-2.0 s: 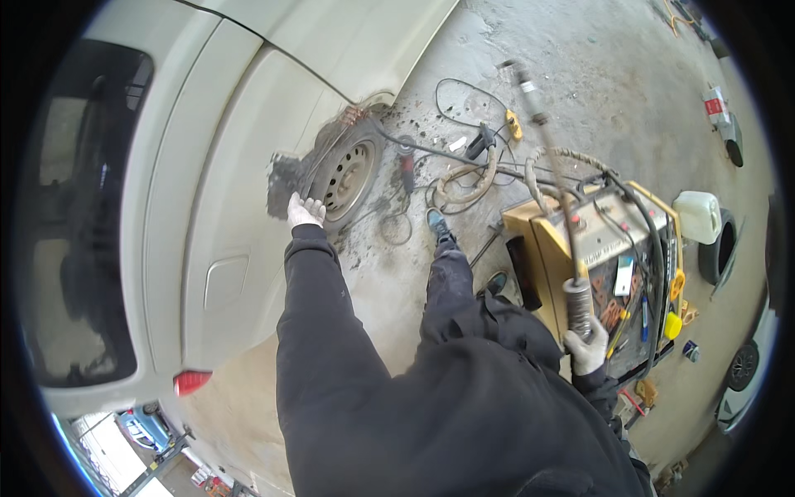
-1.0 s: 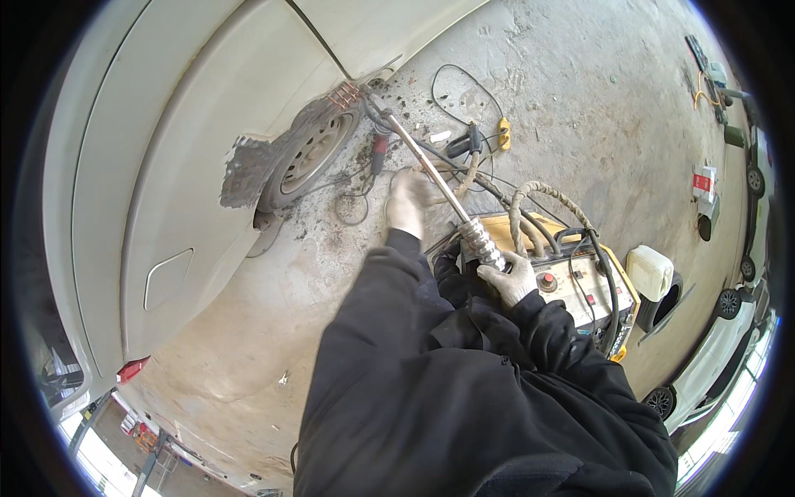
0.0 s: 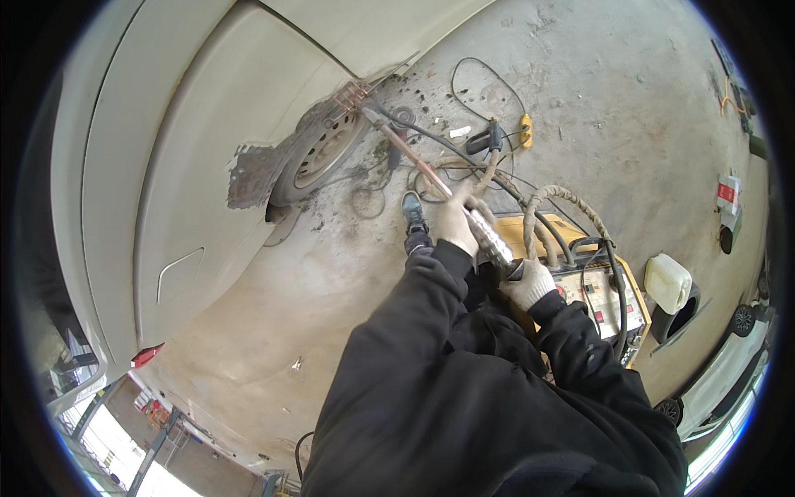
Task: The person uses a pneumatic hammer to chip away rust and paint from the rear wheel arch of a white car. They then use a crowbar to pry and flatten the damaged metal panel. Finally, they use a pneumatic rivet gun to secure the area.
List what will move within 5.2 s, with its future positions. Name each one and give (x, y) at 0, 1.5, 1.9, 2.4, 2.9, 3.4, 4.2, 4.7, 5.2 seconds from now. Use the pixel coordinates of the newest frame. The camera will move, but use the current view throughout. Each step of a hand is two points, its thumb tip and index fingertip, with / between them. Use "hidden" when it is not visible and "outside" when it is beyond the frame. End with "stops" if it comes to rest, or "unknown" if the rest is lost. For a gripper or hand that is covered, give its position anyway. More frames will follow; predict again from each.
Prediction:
slide hammer with ribbed chrome weight: (443, 190) (444, 191) (436, 197) (521, 248) (597, 382) (577, 373) (589, 344) (597, 375) (597, 375)
thin dark metal rod: (370, 84) (378, 89) (385, 62) (386, 93) (395, 86) (410, 130) (441, 233) (431, 320) (409, 313)
bunch of copper pull tabs: (353, 96) (346, 106) (348, 106) (349, 107) (338, 104) (361, 143) (416, 239) (406, 331) (396, 321)
left hand: (466, 181)/(467, 200) (318, 102)/(340, 94) (340, 103)/(356, 90) (336, 98)/(357, 92) (327, 92)/(339, 97) (367, 147)/(372, 154) (422, 196)/(429, 216) (395, 303)/(406, 317) (372, 300)/(407, 290)
right hand: (502, 282)/(514, 281) (506, 285)/(510, 284) (493, 335)/(495, 333) (498, 387)/(502, 391) (500, 426)/(500, 428) (492, 391)/(498, 392) (561, 405)/(569, 404) (543, 388)/(560, 378) (554, 351)/(566, 350)

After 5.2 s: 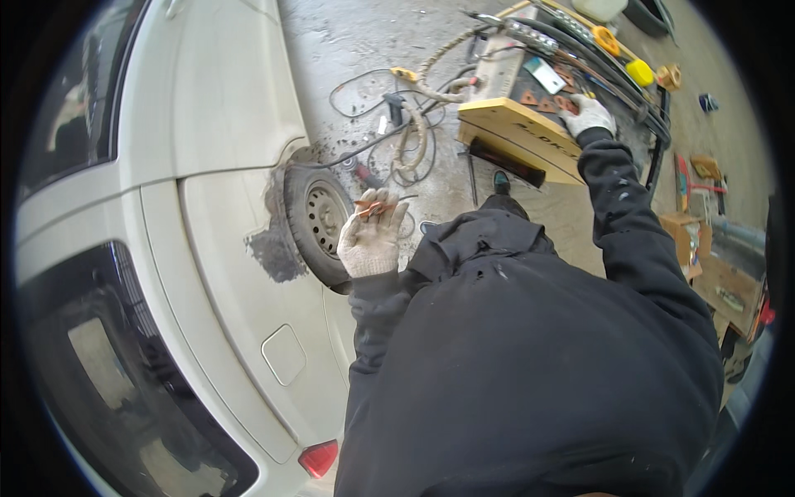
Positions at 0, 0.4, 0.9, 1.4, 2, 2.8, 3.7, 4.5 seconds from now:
thin dark metal rod: (388, 204) (386, 241) (375, 236) (364, 230) (386, 199) (383, 212) (372, 203) (334, 199)
bunch of copper pull tabs: (369, 210) (374, 248) (378, 250) (382, 251) hidden hidden (380, 271) (393, 275)
small stack of triangular copper tabs: hidden hidden hidden (583, 117) (410, 175) (397, 178) (356, 220) (372, 227)
left hand: (348, 218)/(368, 194) (363, 239)/(371, 232) (355, 251)/(349, 227) (368, 231)/(378, 228) (367, 231)/(379, 235) (364, 244)/(376, 248) (358, 230)/(377, 205) (362, 224)/(371, 206)
right hand: (561, 110)/(572, 100) (569, 107)/(573, 94) (571, 103)/(575, 101) (587, 115)/(580, 110) (424, 173)/(418, 165) (405, 179)/(397, 166) (391, 218)/(365, 227) (393, 196)/(378, 188)

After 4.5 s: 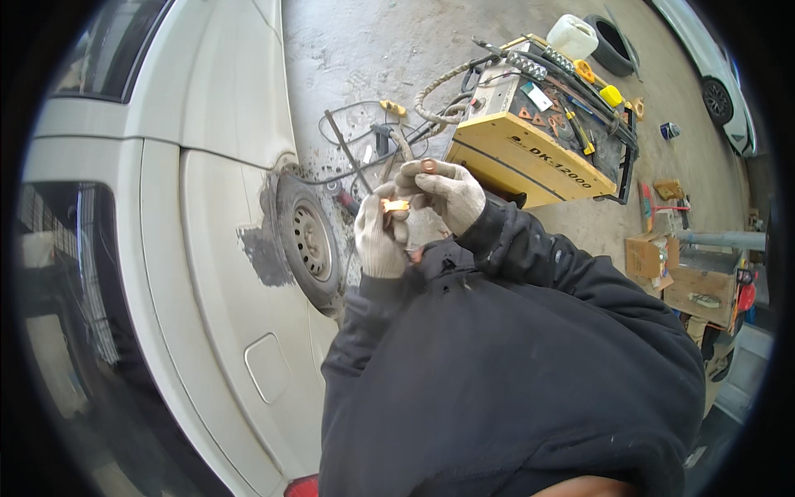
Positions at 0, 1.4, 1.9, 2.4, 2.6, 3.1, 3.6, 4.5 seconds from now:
thin dark metal rod: (360, 174) (365, 222) (358, 233) (351, 230) (383, 228) (466, 221) (509, 257) (391, 268)
bunch of copper pull tabs: (414, 256) (382, 266) (381, 269) (397, 224) (400, 232) (408, 251) hidden hidden
small stack of triangular copper tabs: (396, 205) (379, 250) (368, 243) (394, 224) hidden hidden hidden hidden
left hand: (389, 198)/(394, 187) (370, 246)/(374, 237) (364, 243)/(367, 241) (365, 228)/(369, 222) (399, 210)/(400, 202) (458, 237)/(460, 228) (497, 268)/(502, 266) (397, 269)/(402, 267)
right hand: (419, 176)/(402, 169) (547, 130)/(550, 127) (547, 135)/(552, 132) (547, 127)/(549, 127) (528, 102)/(527, 103) (520, 182)/(515, 177) (553, 244)/(547, 234) (448, 232)/(450, 232)

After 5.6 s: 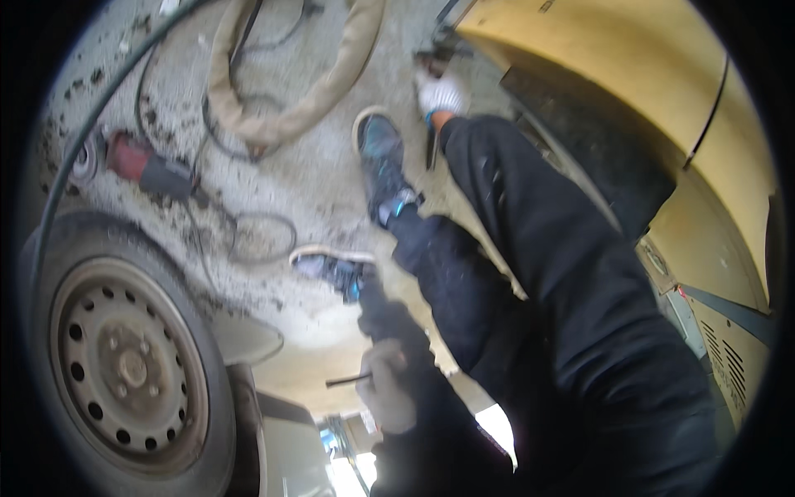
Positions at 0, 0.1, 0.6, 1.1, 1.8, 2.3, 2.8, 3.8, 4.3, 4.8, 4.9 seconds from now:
thin dark metal rod: (355, 379) (355, 374) (367, 365) (366, 368) (200, 386) hidden (171, 334) outside outside outside outside
bunch of copper pull tabs: hidden hidden hidden (417, 360) (258, 301) hidden (110, 84) hidden hidden hidden hidden
single copper pull tab: hidden hidden hidden hidden hidden hidden (114, 11) outside outside outside outside
left hand: (390, 357)/(399, 349) (397, 356)/(396, 351) (381, 351)/(395, 343) (388, 349)/(407, 332) (155, 150)/(212, 130) unknown
right hand: (412, 71)/(428, 73) (415, 70)/(427, 70) (417, 65)/(426, 72) (414, 110)/(415, 116) unknown

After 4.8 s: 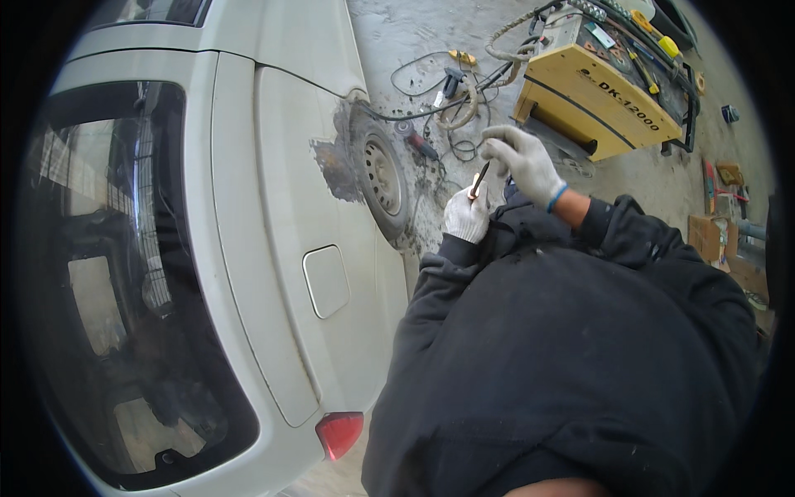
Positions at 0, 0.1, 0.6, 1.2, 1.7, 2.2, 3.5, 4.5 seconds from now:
thin dark metal rod: (477, 184) (483, 184) (499, 195) (494, 200) (526, 170) (553, 143) hidden hidden
single copper pull tab: (473, 190) (476, 188) (491, 197) (488, 205) hidden hidden hidden hidden
left hand: (483, 184)/(483, 201) (485, 186)/(482, 204) (498, 196)/(494, 206) (496, 203)/(498, 212) (491, 210)/(494, 206) (473, 200)/(460, 182) unknown
right hand: (495, 152)/(485, 137) (500, 154)/(489, 138) (507, 163)/(499, 159) (490, 193)/(480, 174) (488, 206)/(476, 199) (581, 121)/(570, 128) (579, 193)/(530, 143) (572, 101)/(542, 53)

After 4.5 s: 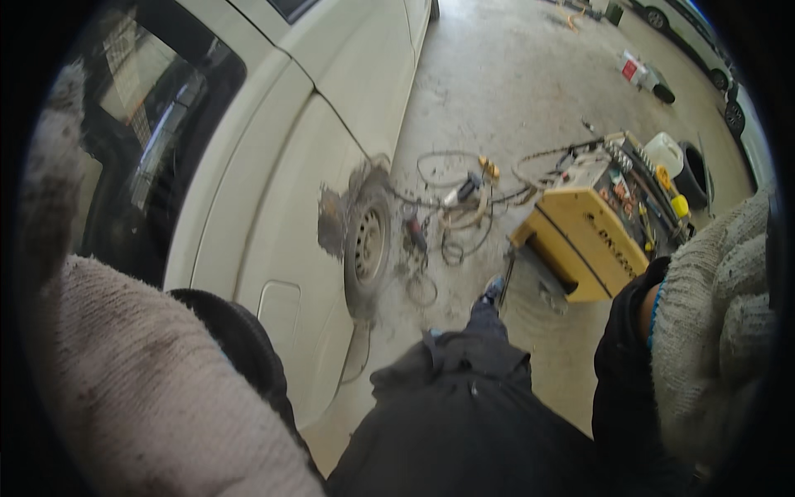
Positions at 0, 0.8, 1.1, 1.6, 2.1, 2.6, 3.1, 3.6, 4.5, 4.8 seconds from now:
body hammer with long curved head: (507, 273) (507, 273) (507, 273) (480, 257) (451, 241) (422, 225) (364, 210) (374, 201) (357, 247) (339, 245)
left hand: (520, 468)/(618, 487) (295, 295)/(298, 264) (311, 289)/(319, 257) (322, 279)/(317, 246) (318, 267)/(322, 232) (331, 260)/(329, 230) (329, 268)/(329, 236) (336, 260)/(335, 228) (324, 283)/(327, 249) (325, 281)/(325, 250)
right hand: (564, 268)/(556, 212) (558, 305)/(549, 305) (520, 305)/(514, 309) unknown

